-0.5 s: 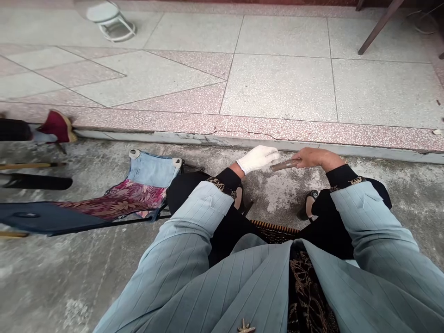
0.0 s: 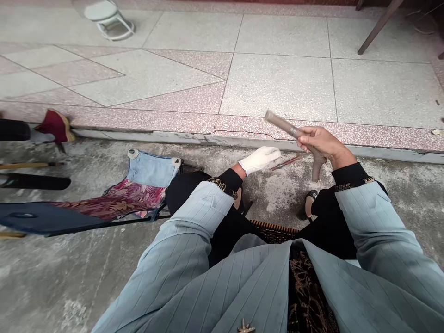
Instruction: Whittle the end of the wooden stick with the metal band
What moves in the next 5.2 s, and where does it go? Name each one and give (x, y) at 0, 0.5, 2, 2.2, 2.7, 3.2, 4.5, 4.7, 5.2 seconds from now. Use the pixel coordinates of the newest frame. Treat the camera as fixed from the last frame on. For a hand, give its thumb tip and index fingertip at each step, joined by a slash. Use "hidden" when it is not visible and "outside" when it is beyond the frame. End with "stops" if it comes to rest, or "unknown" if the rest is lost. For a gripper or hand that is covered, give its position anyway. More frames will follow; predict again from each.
wooden stick with metal band: (297, 134) (295, 158) (296, 164) (304, 136) (299, 142) (297, 159) (300, 146) (311, 124) (298, 162)
thin reddish carving tool: (286, 163) (281, 163) hidden hidden hidden (268, 172) (266, 172) (268, 178) (254, 180)
left hand: (282, 152)/(277, 162) (282, 158)/(277, 165) (284, 153)/(276, 163) (289, 162)/(282, 174) (285, 165)/(276, 167) (282, 154)/(276, 165) (279, 149)/(275, 159) (289, 163)/(281, 175) (281, 150)/(275, 161)
right hand: (298, 141)/(293, 137) (300, 163)/(299, 161) (302, 169)/(290, 167) (308, 142)/(304, 143) (301, 148)/(302, 147) (304, 165)/(292, 166) (304, 155)/(295, 152) (308, 129)/(307, 130) (303, 166)/(302, 166)

